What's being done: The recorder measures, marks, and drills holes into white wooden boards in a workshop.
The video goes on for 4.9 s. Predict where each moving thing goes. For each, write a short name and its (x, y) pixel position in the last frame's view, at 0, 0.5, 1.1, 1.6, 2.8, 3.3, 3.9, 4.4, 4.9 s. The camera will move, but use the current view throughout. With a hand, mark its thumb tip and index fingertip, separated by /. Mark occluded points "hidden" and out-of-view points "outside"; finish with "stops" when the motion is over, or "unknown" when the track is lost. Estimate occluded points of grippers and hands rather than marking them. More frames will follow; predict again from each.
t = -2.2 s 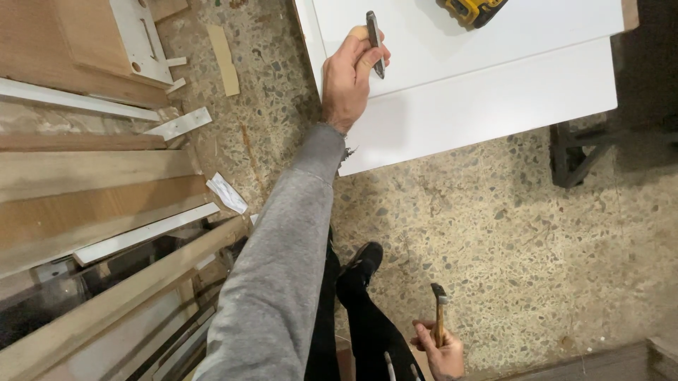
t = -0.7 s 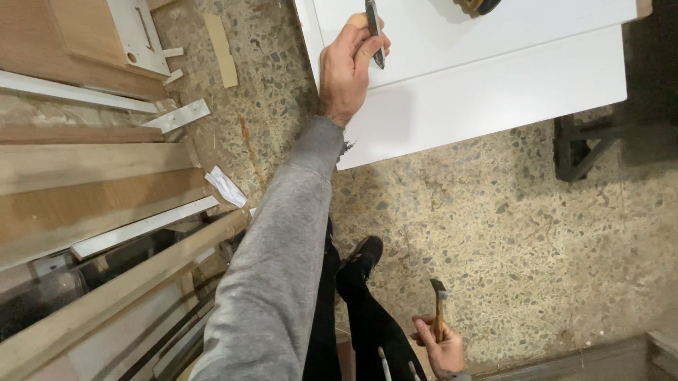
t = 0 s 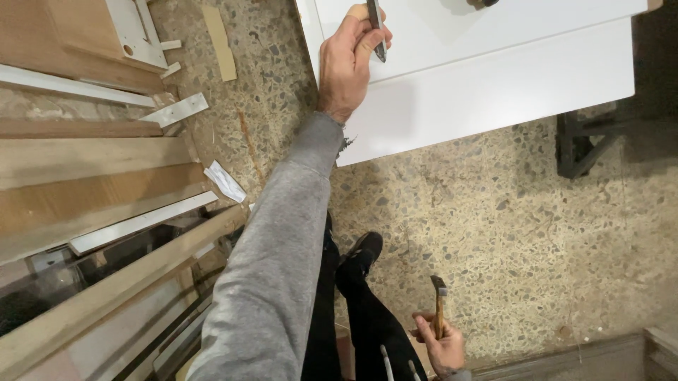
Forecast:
metal center punch: (376, 28) (376, 29) (383, 34) (388, 33) (388, 43) (373, 35) (515, 22) outside outside
wooden-handled hammer: (440, 308) (440, 309) (459, 259) (467, 63) (448, 51) (477, 152) (500, 284) (597, 284) (579, 276)
left hand: (378, 28)/(382, 18) (377, 30)/(382, 18) (386, 38)/(386, 29) (389, 47)/(385, 29) (388, 50)/(386, 30) (377, 41)/(379, 36) (511, 22)/(511, 16) outside outside
right hand: (421, 319)/(419, 325) (422, 319)/(418, 319) (448, 282)/(450, 278) (471, 126)/(500, 72) (461, 107)/(484, 60) (476, 193)/(498, 157) (505, 302)/(513, 286) (602, 310)/(609, 297) (590, 304)/(595, 286)

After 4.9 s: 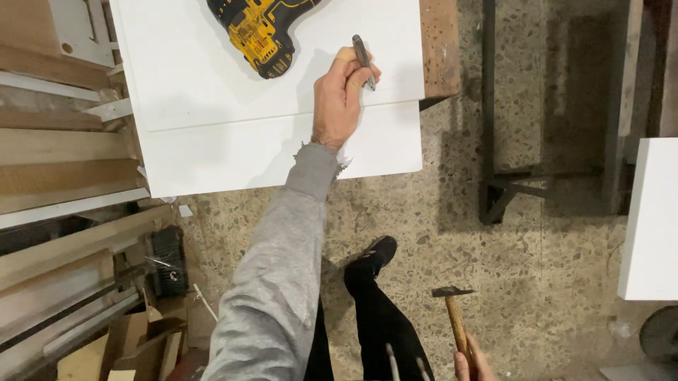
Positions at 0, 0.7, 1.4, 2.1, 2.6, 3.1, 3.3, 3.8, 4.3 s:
metal center punch: (364, 61) (366, 55) (367, 54) (374, 54) (383, 64) (385, 64) (384, 68) (385, 66) (388, 50)
wooden-handled hammer: (458, 324) (459, 323) (455, 321) (455, 319) (482, 257) (420, 85) (434, 67) (427, 85) (504, 158)
left hand: (364, 67)/(367, 61) (367, 62)/(370, 55) (367, 60)/(371, 55) (373, 61)/(376, 55) (380, 74)/(380, 60) (384, 75)/(382, 60) (384, 74)/(383, 64) (380, 71)/(381, 56) (385, 68)/(383, 64)
right hand: (459, 353)/(469, 336) (461, 352)/(472, 335) (459, 350)/(469, 330) (459, 350)/(468, 330) (479, 283)/(499, 254) (440, 143)/(444, 94) (453, 133)/(460, 87) (438, 140)/(445, 96) (490, 191)/(513, 159)

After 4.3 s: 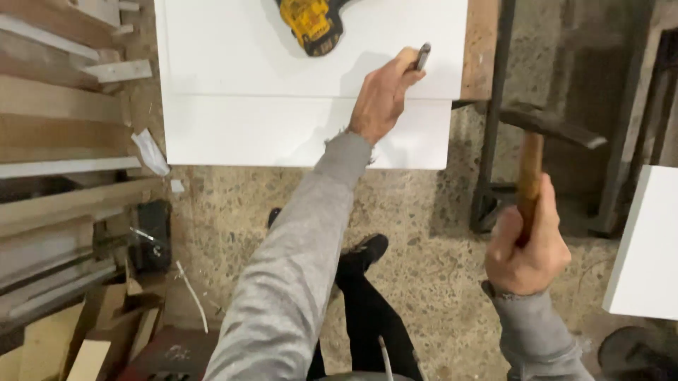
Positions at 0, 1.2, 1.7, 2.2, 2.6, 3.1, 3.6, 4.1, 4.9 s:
metal center punch: (422, 58) (194, 259) (193, 200) (251, 176) (364, 237) (554, 262) (578, 245) (585, 245) (647, 246)
wooden-handled hammer: (531, 175) (377, 242) (363, 255) (437, 318) outside outside outside outside outside
left hand: (417, 75)/(415, 71) (196, 263)/(201, 260) (197, 211)/(196, 204) (253, 192)/(256, 188) (361, 240)/(367, 243) (566, 270)/(552, 276) (594, 246)/(582, 249) (602, 241)/(588, 248) (665, 243)/(643, 244)
right hand: (512, 204)/(541, 176) (380, 270)/(397, 251) (360, 288)/(379, 269) (423, 341)/(437, 343) outside outside outside outside outside

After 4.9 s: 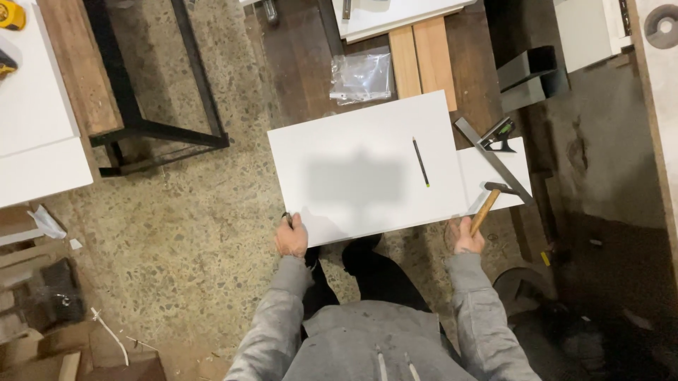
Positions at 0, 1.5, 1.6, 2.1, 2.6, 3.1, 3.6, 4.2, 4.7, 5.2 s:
metal center punch: (287, 219) (301, 240) (300, 240) (298, 241) (289, 237) (293, 239) (327, 232) (391, 217) (369, 152) (361, 142)
wooden-handled hammer: (485, 207) (541, 159) (541, 158) (549, 158) (550, 165) (549, 154) (477, 181) (477, 261) (431, 283) (430, 287)
wide white board: (367, 168) (367, 168) (367, 168) (367, 155) (359, 153) (357, 148) (301, 147) stops
long narrow white board: (482, 182) (477, 181) (477, 181) (478, 184) (474, 188) (474, 180) (411, 156) stops
left hand: (295, 214)/(293, 218) (319, 239)/(302, 243) (317, 239)/(302, 242) (312, 238)/(298, 250) (306, 235)/(290, 245) (308, 234)/(292, 247) (334, 235)/(332, 233) (391, 221)/(399, 211) (375, 156)/(369, 147) (367, 146)/(360, 136)
right hand: (468, 218)/(463, 218) (519, 178)/(528, 187) (518, 177)/(528, 186) (519, 180)/(529, 185) (521, 186)/(530, 191) (525, 175)/(533, 182) (469, 196)/(480, 194) (464, 268)/(469, 278) (423, 296)/(427, 300) (422, 302)/(425, 305)

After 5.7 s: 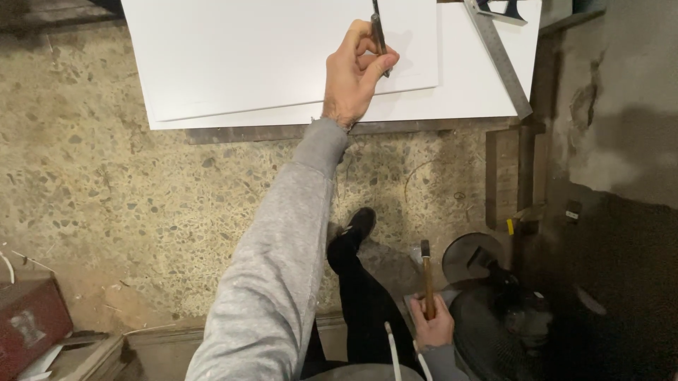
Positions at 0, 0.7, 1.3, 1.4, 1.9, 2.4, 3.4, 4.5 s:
metal center punch: (380, 44) (380, 46) (380, 44) (380, 45) (379, 40) (386, 46) (387, 51) (168, 98)
wooden-handled hammer: (428, 279) (429, 283) (428, 282) (428, 282) (431, 275) (462, 197) (486, 95) (424, 244)
left hand: (392, 55)/(383, 38) (392, 55)/(383, 38) (391, 54)/(382, 30) (391, 55)/(381, 25) (391, 57)/(383, 32) (386, 61)/(387, 42) (385, 62)/(385, 43) (181, 95)/(171, 102)
right hand: (416, 299)/(422, 310) (416, 302)/(421, 311) (414, 302)/(423, 314) (414, 301)/(424, 314) (423, 293)/(424, 304) (451, 231)/(441, 217) (444, 127)/(452, 118) (413, 264)/(416, 267)

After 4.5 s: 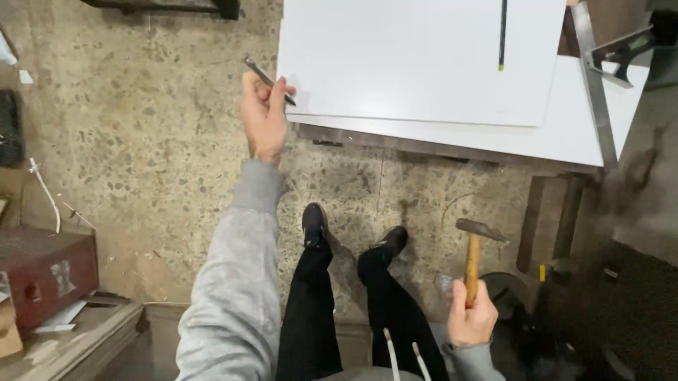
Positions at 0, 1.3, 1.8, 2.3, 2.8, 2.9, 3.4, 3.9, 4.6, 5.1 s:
metal center punch: (269, 81) (296, 67) (322, 65) (317, 62) (323, 59) (325, 58) stops
wooden-handled hammer: (472, 262) (486, 215) (410, 270) (415, 271) (415, 270) (415, 271) (418, 271) (419, 272) (419, 269) (420, 231)
left hand: (281, 81)/(270, 86) (302, 74)/(298, 67) (329, 75)/(324, 69) (326, 71)/(324, 66) (333, 69)/(329, 64) (334, 67)/(330, 60) (335, 66)/(332, 59) (337, 66)/(333, 57) (335, 66)/(329, 57) (335, 69)/(327, 56)
right hand: (459, 280)/(460, 284) (456, 229)/(473, 222) (398, 289)/(409, 294) (401, 290)/(412, 293) (400, 290)/(411, 295) (401, 290)/(412, 296) (403, 290)/(413, 295) (405, 291)/(416, 295) (405, 290)/(416, 293) (412, 250)/(420, 256)

